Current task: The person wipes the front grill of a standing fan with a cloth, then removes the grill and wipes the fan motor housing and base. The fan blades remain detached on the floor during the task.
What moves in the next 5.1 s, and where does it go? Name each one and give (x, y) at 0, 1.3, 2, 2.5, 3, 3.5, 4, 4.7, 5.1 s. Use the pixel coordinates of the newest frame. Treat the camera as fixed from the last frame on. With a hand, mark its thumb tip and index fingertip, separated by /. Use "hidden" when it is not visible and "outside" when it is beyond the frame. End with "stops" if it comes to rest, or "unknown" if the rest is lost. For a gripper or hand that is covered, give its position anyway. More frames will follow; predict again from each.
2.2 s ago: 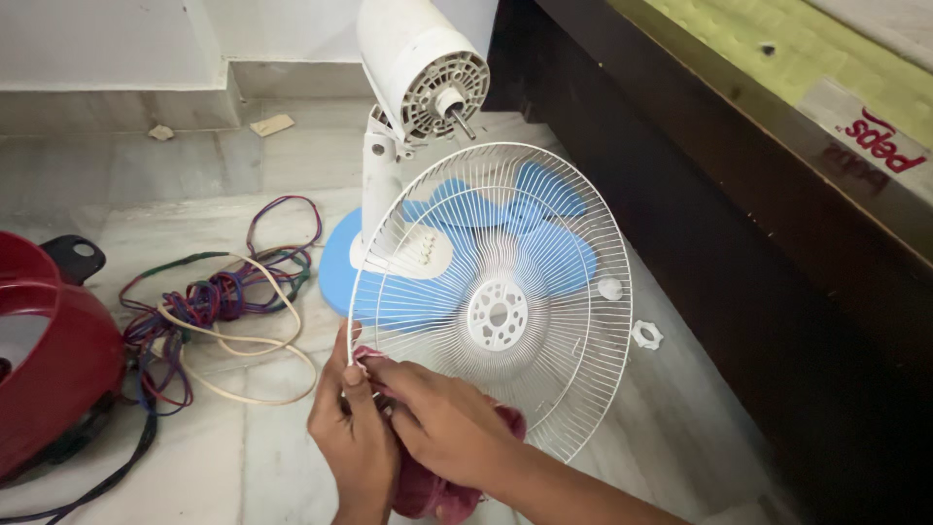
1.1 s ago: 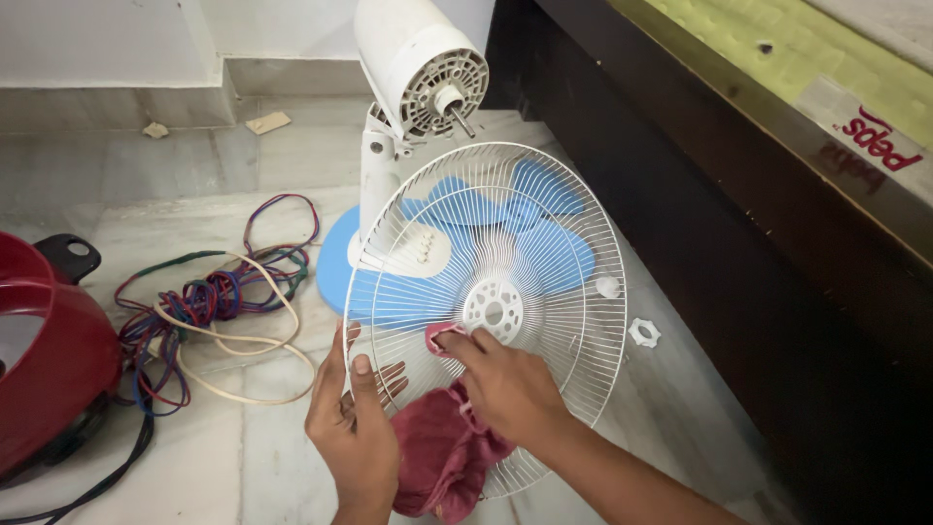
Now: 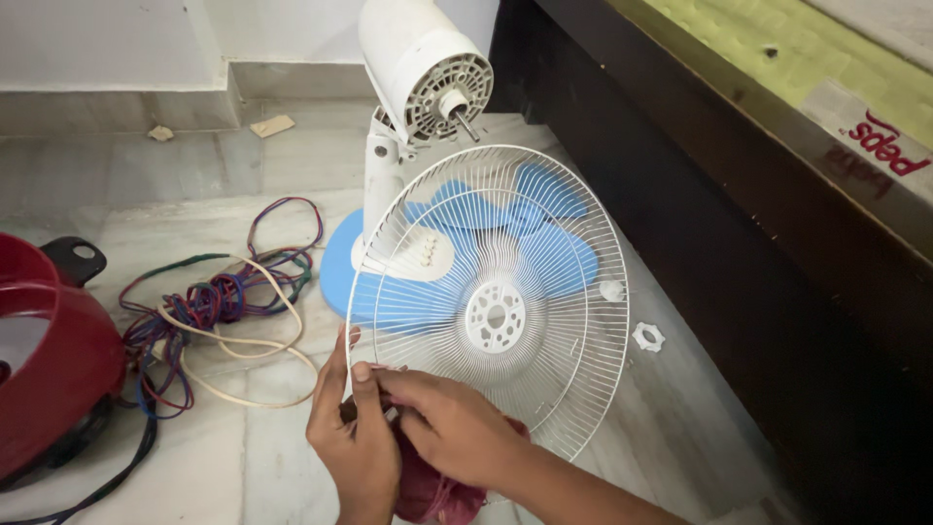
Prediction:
white wire fan grill: (494, 315) (491, 312) (496, 323) (496, 321) (487, 320) (482, 319) (479, 317) (472, 317) (468, 316)
dark pink cloth: (434, 481) (439, 443) (434, 473) (434, 464) (444, 447) (425, 459) (415, 469) (435, 443) (422, 448)
left hand: (363, 366)/(349, 329) (406, 378)/(380, 331) (401, 391)/(375, 331) (392, 398)/(357, 322) (381, 398)/(346, 321) (364, 361)/(342, 319) (350, 363)/(336, 320) (342, 362)/(328, 320) (339, 360)/(326, 316)
right hand: (405, 414)/(365, 370) (480, 382)/(475, 337) (414, 411)/(384, 364) (435, 404)/(395, 366) (493, 380)/(473, 344) (439, 411)/(414, 369) (416, 424)/(375, 381) (486, 385)/(463, 344) (456, 403)/(433, 374)

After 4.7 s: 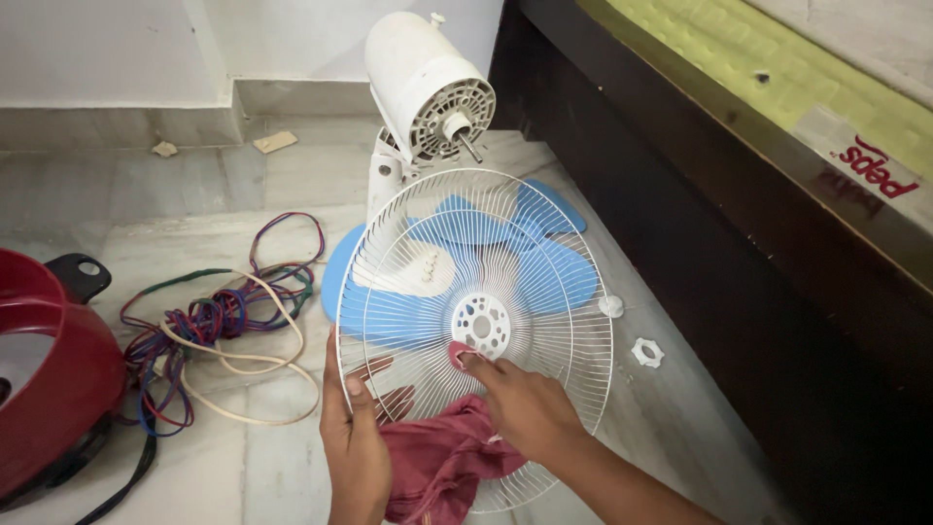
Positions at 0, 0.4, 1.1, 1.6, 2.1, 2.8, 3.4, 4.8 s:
dark pink cloth: (442, 455) (429, 460) (422, 468) (436, 455) (433, 458) (418, 491) (438, 467) (417, 496)
right hand: (492, 396)/(469, 355) (463, 414)/(440, 385) (435, 423)/(400, 389) (465, 397)/(439, 362) (458, 396)/(432, 365) (411, 462)/(367, 434) (485, 440)/(449, 371) (420, 484)/(373, 447)

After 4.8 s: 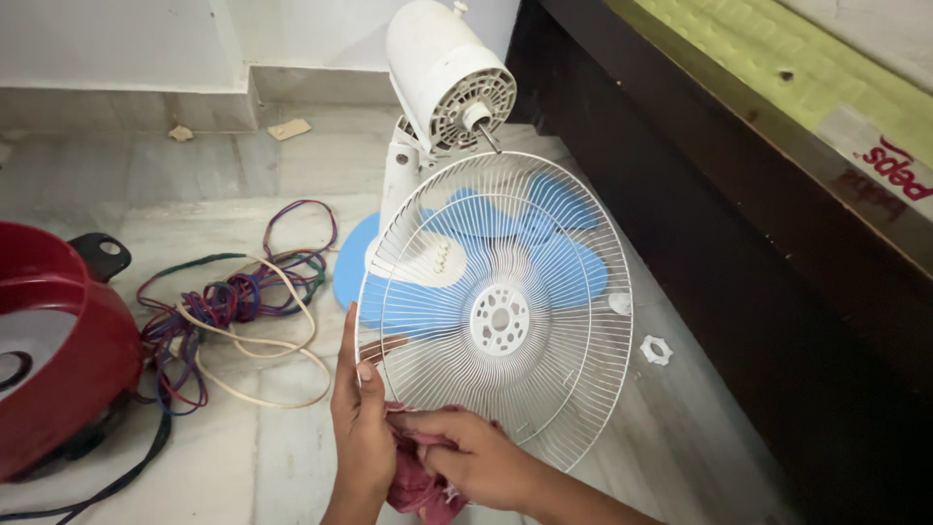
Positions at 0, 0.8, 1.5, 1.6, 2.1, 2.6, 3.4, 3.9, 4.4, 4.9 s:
white wire fan grill: (497, 319) (506, 313) (509, 350) (505, 354) (493, 334) (515, 327) (509, 331) (510, 330) (519, 330) (527, 334)
dark pink cloth: (423, 474) (417, 447) (494, 452) (492, 459) (551, 435) (549, 425) (556, 448) (563, 438) (562, 431) (551, 442)
left hand: (365, 361)/(356, 308) (413, 386)/(397, 320) (413, 379)/(387, 341) (410, 381)/(393, 333) (376, 346)/(370, 319) (384, 352)/(382, 309) (387, 355)/(380, 309) (383, 355)/(377, 309) (382, 354)/(382, 308) (393, 355)/(392, 307)
right hand: (426, 462)/(381, 425) (457, 460)/(434, 406) (569, 453)/(560, 443) (595, 442)/(589, 438) (494, 346)/(478, 331) (419, 403)/(394, 365) (481, 389)/(463, 359) (460, 393)/(443, 373) (438, 403)/(421, 380) (428, 418)/(399, 395)

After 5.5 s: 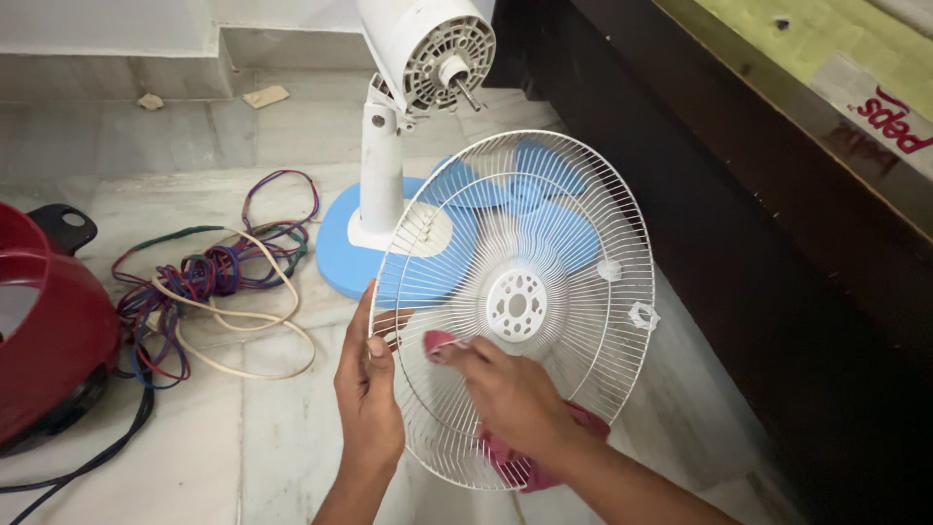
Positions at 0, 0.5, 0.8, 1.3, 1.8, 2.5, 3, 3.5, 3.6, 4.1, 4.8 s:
dark pink cloth: (542, 445) (528, 442) (529, 442) (549, 427) (557, 414) (548, 409) (546, 423) (543, 417) (545, 417) (542, 427) (525, 446)
right hand: (475, 379)/(443, 354) (507, 358)/(488, 330) (502, 355)/(480, 329) (469, 360)/(442, 332) (453, 379)/(417, 349) (415, 395)/(388, 375) (442, 396)/(406, 369) (423, 407)/(385, 384) (424, 400)/(385, 374) (438, 402)/(411, 361) (481, 365)/(457, 344)

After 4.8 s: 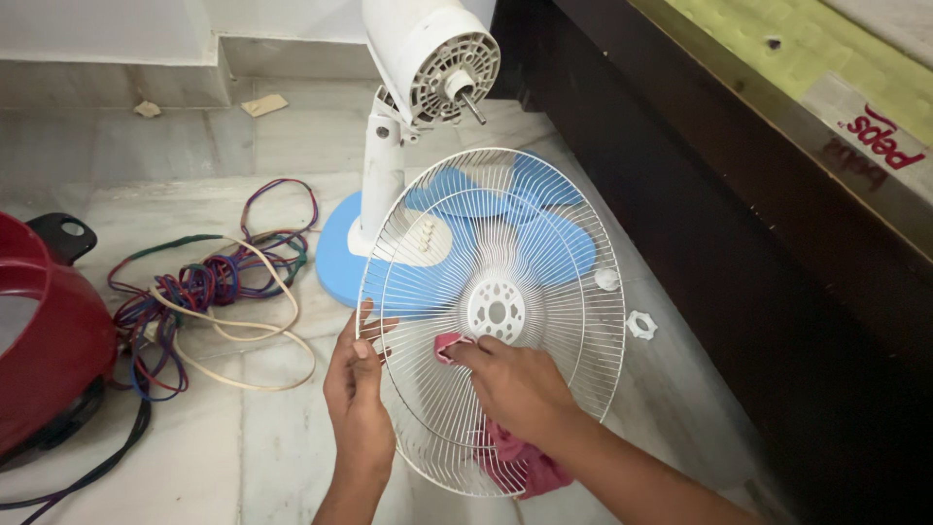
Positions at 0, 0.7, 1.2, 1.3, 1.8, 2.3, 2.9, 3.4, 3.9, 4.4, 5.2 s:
dark pink cloth: (522, 452) (523, 447) (542, 432) (548, 415) (536, 422) (537, 435) (540, 445) (522, 467) (520, 463) (520, 454) (540, 429)
right hand: (478, 371)/(454, 351) (491, 366)/(475, 340) (459, 398)/(436, 367) (443, 407)/(422, 375) (414, 424)/(388, 405) (422, 433)/(396, 415) (447, 427)/(413, 399) (471, 392)/(449, 364) (490, 369)/(470, 350) (499, 376)/(479, 353) (440, 415)/(421, 398)

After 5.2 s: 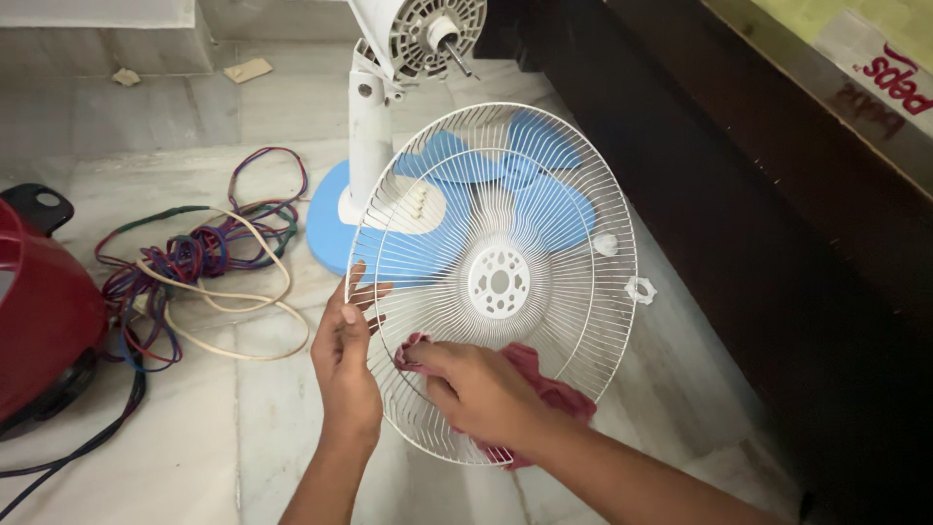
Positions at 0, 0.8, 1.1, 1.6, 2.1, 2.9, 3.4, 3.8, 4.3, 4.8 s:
white wire fan grill: (497, 281) (496, 288) (490, 285) (474, 293) (475, 286) (490, 280) (488, 277) (499, 278) stops
dark pink cloth: (536, 394) (530, 410) (528, 401) (492, 393) (501, 392) (487, 426) (494, 430) stops
left hand: (348, 303)/(359, 267) (355, 302)/(363, 269) (349, 304)/(349, 267) (360, 306)/(343, 268) (350, 306)/(337, 276) (350, 303)/(340, 269) (347, 302)/(337, 268) (354, 303)/(345, 263) stops
right hand: (433, 382)/(413, 365) (417, 420)/(385, 401) (410, 410)/(383, 368) (372, 338)/(353, 329) (402, 393)/(363, 345) (412, 380)/(379, 330) (463, 362)/(446, 320) (466, 341)/(450, 302) (497, 323)/(479, 305) (477, 346)/(460, 318)

